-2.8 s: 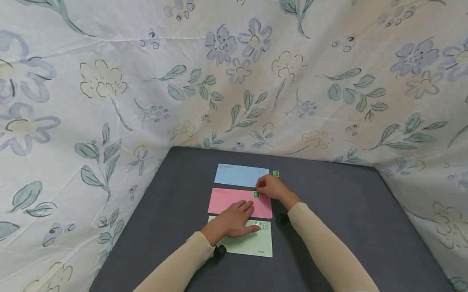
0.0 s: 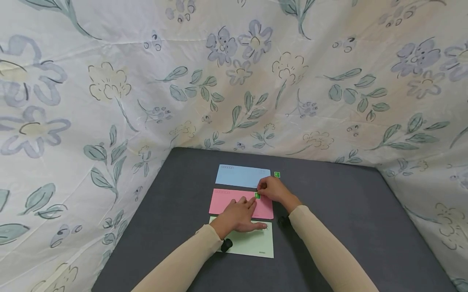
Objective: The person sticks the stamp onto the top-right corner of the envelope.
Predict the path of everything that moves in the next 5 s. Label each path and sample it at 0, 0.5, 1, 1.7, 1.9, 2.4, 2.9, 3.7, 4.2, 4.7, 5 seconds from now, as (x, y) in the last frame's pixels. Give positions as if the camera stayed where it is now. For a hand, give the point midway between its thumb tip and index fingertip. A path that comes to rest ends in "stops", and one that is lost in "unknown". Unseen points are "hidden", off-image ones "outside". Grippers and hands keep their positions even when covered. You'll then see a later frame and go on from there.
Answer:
left hand: (263, 215) (264, 214) (265, 213) (266, 206) (264, 201) (261, 190) (259, 186) (259, 184) (258, 183) stops
right hand: (259, 193) (260, 192) (261, 190) (266, 188) (268, 189) (273, 190) (273, 191) (272, 191) (271, 191) (272, 189) (276, 185)

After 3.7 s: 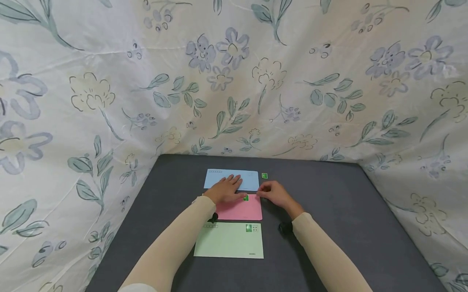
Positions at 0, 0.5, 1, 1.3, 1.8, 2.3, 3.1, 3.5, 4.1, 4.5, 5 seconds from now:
right hand: (258, 194) (258, 194) (259, 192) (262, 187) (268, 183) (270, 181) (272, 177) stops

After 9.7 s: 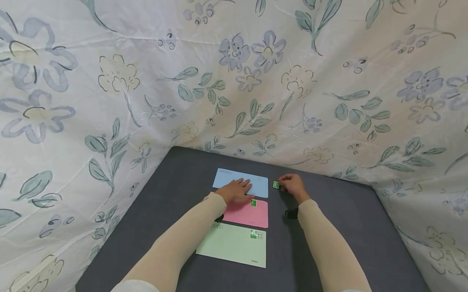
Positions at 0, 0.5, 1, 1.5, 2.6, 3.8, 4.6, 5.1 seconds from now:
small green postage stamp: (276, 185) (273, 183) (270, 181) (267, 180) (263, 180) (259, 179) stops
right hand: (282, 182) (278, 180) (276, 179) (273, 178) (269, 177) (265, 176) stops

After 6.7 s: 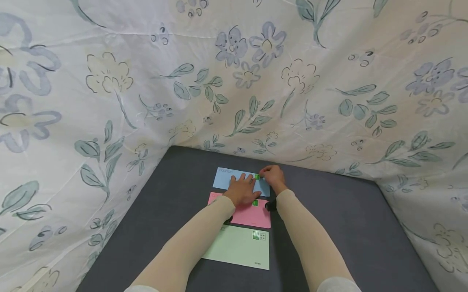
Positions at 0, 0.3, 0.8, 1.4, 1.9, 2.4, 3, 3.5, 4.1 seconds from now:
left hand: (259, 187) (260, 186) (260, 186) (260, 186) (259, 187) (258, 189) (247, 184) unknown
right hand: (263, 174) (263, 175) (264, 175) (264, 175) (264, 175) (268, 173) (273, 173) (281, 183) unknown

